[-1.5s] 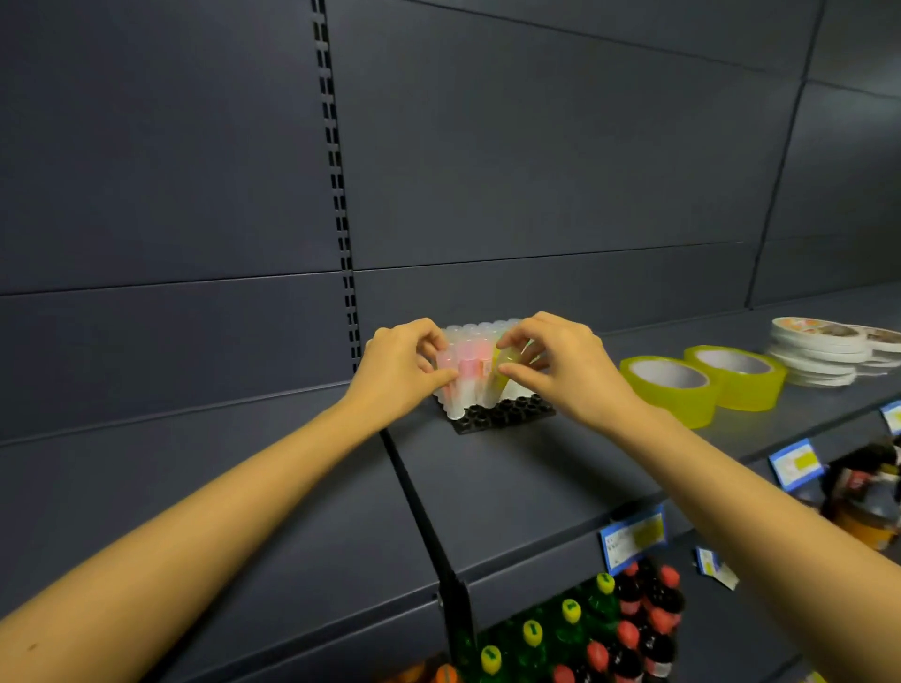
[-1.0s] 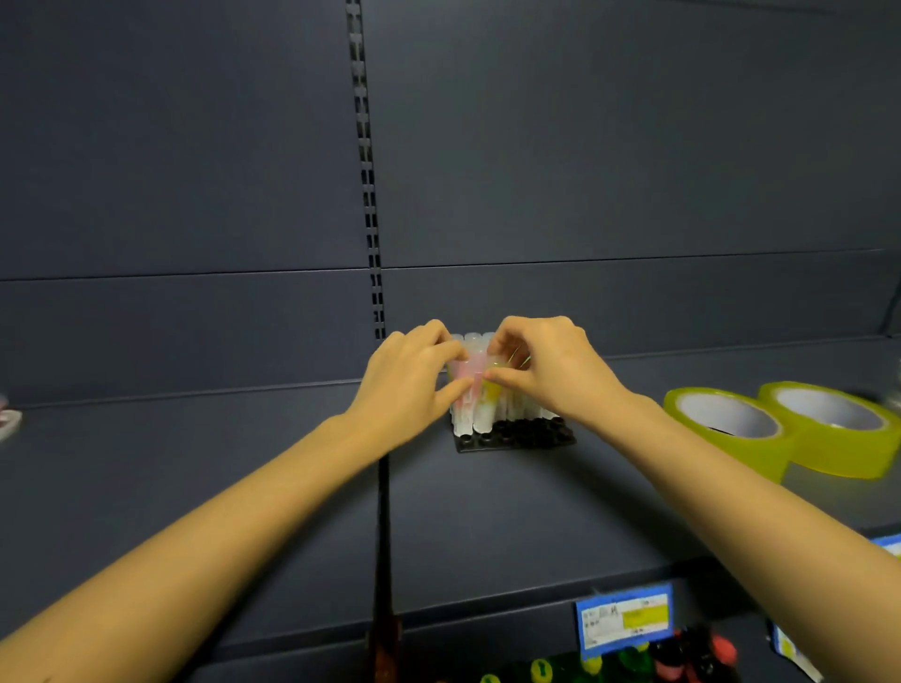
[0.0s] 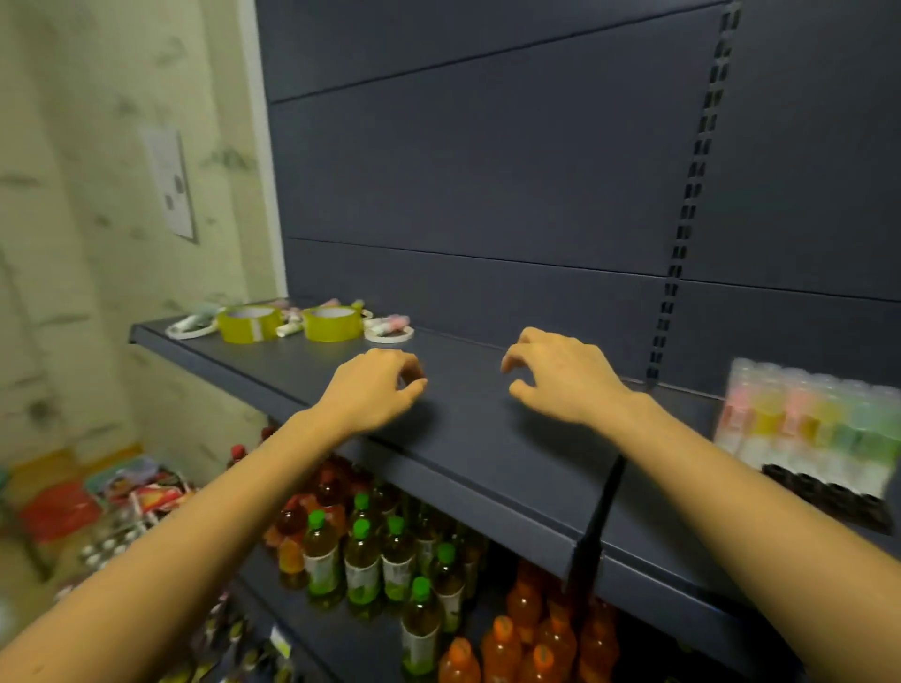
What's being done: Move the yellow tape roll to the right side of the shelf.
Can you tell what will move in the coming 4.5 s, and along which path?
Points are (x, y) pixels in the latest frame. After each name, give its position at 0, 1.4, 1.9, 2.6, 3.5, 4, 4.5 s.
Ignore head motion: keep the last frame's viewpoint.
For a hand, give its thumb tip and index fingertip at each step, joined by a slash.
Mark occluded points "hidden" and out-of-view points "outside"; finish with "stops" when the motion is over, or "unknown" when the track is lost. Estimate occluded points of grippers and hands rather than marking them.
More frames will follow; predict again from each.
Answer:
pink tube: (391, 325) (391, 325) (404, 331) (391, 311) (546, 418) (762, 506) (871, 453)
purple-pink tube: hidden (385, 319) (385, 319) (378, 309) (482, 352) (648, 419) (761, 426)
left hand: (425, 377)/(421, 377) (277, 284)/(281, 291) (349, 276)/(351, 280) (397, 305)/(379, 303) (502, 342)/(499, 334) (674, 410)/(675, 389) (778, 411)/(783, 404)
right hand: (509, 367)/(498, 355) (389, 301)/(402, 306) (394, 306)/(414, 306) (398, 291)/(411, 288) (568, 388)/(582, 382) (798, 478)/(826, 466) (898, 430)/outside

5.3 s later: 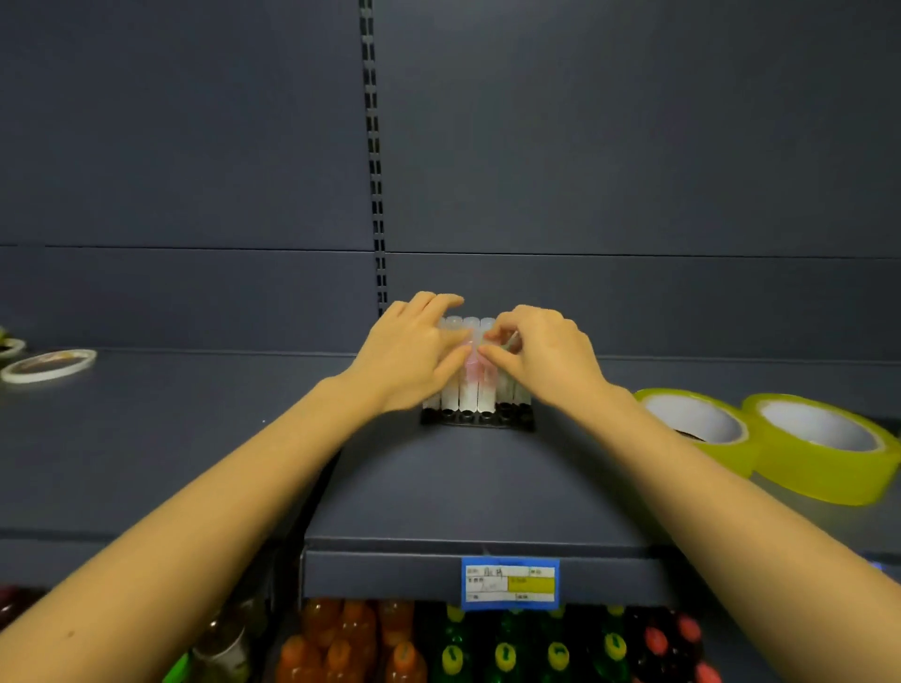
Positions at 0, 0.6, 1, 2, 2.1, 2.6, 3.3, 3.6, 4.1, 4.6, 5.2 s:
yellow tape roll: outside outside outside outside outside outside outside (78, 380) (356, 457) (625, 414) (684, 396)
thin white tape roll: (49, 366) (49, 366) (49, 366) (49, 366) (50, 365) (74, 346) (62, 378) (128, 424) (492, 607) outside outside
left hand: (469, 343)/(469, 327) (147, 409)/(134, 394) outside outside outside outside outside (57, 343)/(49, 349) (310, 404)/(300, 414) (579, 359)/(563, 376) (690, 342)/(639, 334)
right hand: (479, 340)/(486, 336) (302, 357)/(303, 334) (33, 400)/(47, 382) (19, 350)/(74, 354) (30, 339)/(97, 347) (78, 331)/(109, 344) (73, 368)/(109, 400) (147, 415)/(181, 461) (572, 590)/outside outside outside

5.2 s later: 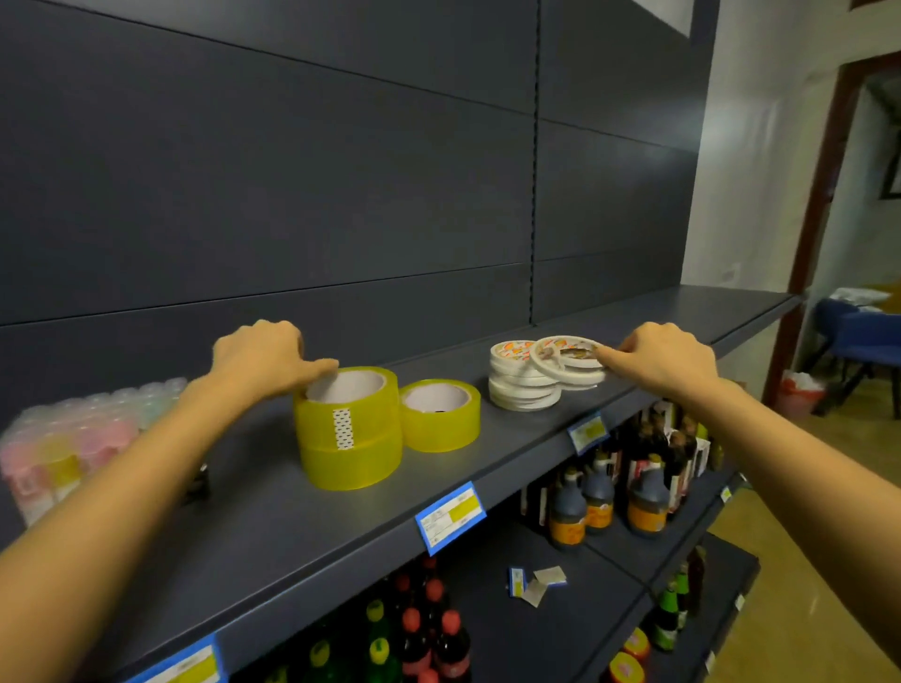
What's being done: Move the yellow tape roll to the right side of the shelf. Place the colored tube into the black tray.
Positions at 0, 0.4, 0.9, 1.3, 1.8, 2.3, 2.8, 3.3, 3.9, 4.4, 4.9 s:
thin white tape roll: (570, 359) (582, 337) (576, 345) stops
left hand: (336, 359)/(297, 363) (438, 324)/(412, 321) (418, 334)/(391, 334) (174, 479)/(113, 490) unknown
right hand: (592, 343)/(623, 370) (596, 317)/(620, 339) (530, 308)/(546, 311) (310, 406)/(293, 394) outside unknown

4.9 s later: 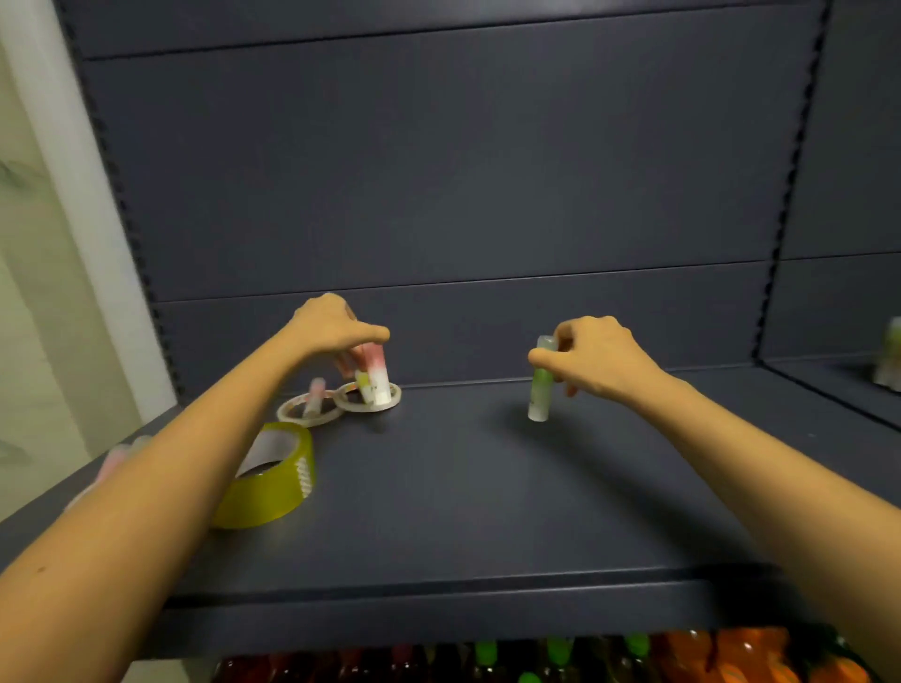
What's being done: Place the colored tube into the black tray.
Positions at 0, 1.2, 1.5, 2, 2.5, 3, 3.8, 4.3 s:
green tube: (542, 379) outside outside outside outside outside hidden hidden
pink tube: (376, 372) outside outside outside outside outside hidden hidden
left hand: (385, 336)/(364, 352) outside outside outside outside outside/(858, 409) outside (75, 611)/(79, 594)
right hand: (533, 351)/(553, 368) outside outside outside outside outside (526, 543)/(482, 512) (275, 478)/(260, 463)

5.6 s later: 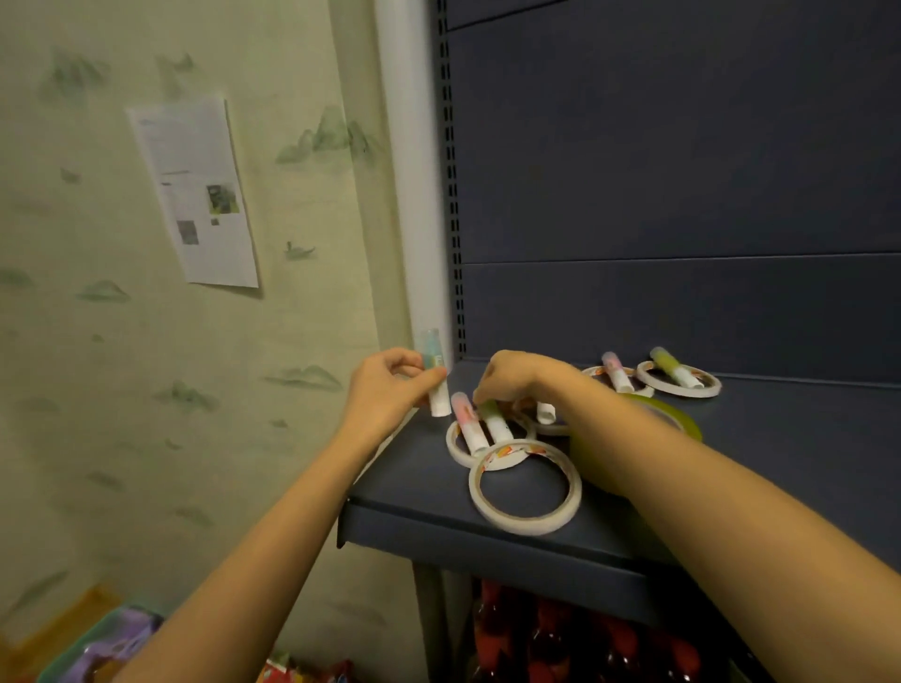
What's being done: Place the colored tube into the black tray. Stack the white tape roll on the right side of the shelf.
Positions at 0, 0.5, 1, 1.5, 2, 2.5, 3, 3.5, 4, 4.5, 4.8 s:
light blue tube: (434, 372) (552, 324) outside hidden outside outside outside outside hidden hidden hidden
green tube: (496, 420) (640, 350) outside hidden hidden outside outside outside hidden hidden hidden
left hand: (442, 370)/(430, 370) (552, 325)/(544, 310) outside unknown
right hand: (472, 401)/(487, 401) (635, 313)/(634, 314) outside unknown

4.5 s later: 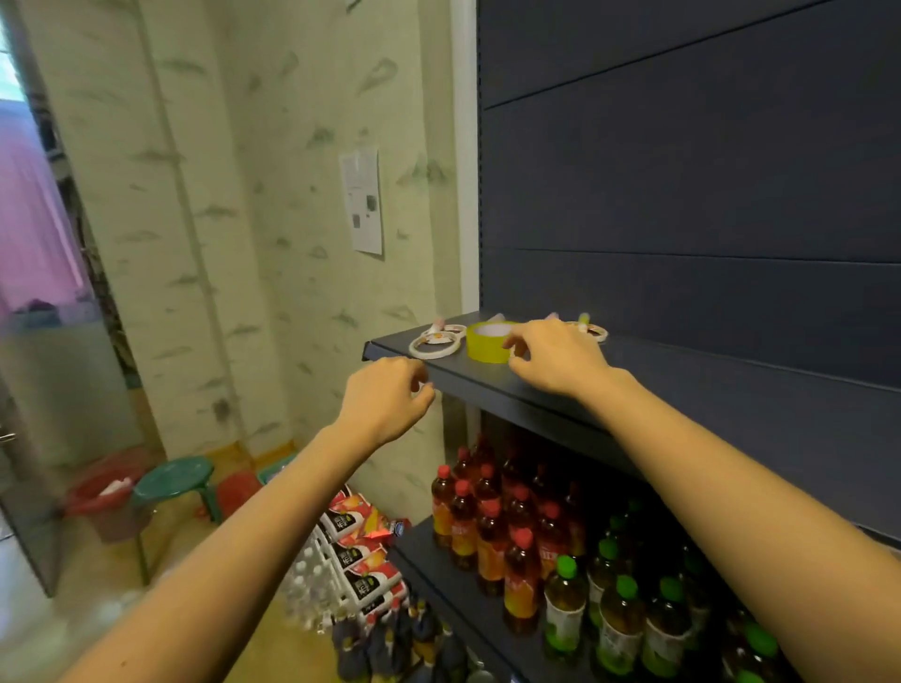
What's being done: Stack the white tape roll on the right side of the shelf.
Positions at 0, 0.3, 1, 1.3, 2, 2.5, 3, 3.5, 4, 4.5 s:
pink tube: (435, 331) (435, 331) (435, 329) (444, 321) (556, 302) (636, 328) outside outside hidden outside
purple-pink tube: (496, 318) (496, 318) (496, 318) (493, 321) (486, 328) (564, 295) (804, 402) outside outside outside
left hand: (430, 374)/(425, 374) (396, 356)/(394, 360) (397, 308)/(398, 311) (416, 303)/(418, 307) (508, 319)/(491, 315) (582, 281)/(579, 279) (856, 393)/(848, 380) outside outside outside
right hand: (513, 352)/(500, 341) (454, 333)/(452, 325) (433, 315)/(444, 312) (438, 305)/(452, 298) (546, 288)/(571, 279) (625, 308)/(666, 293) outside outside unknown

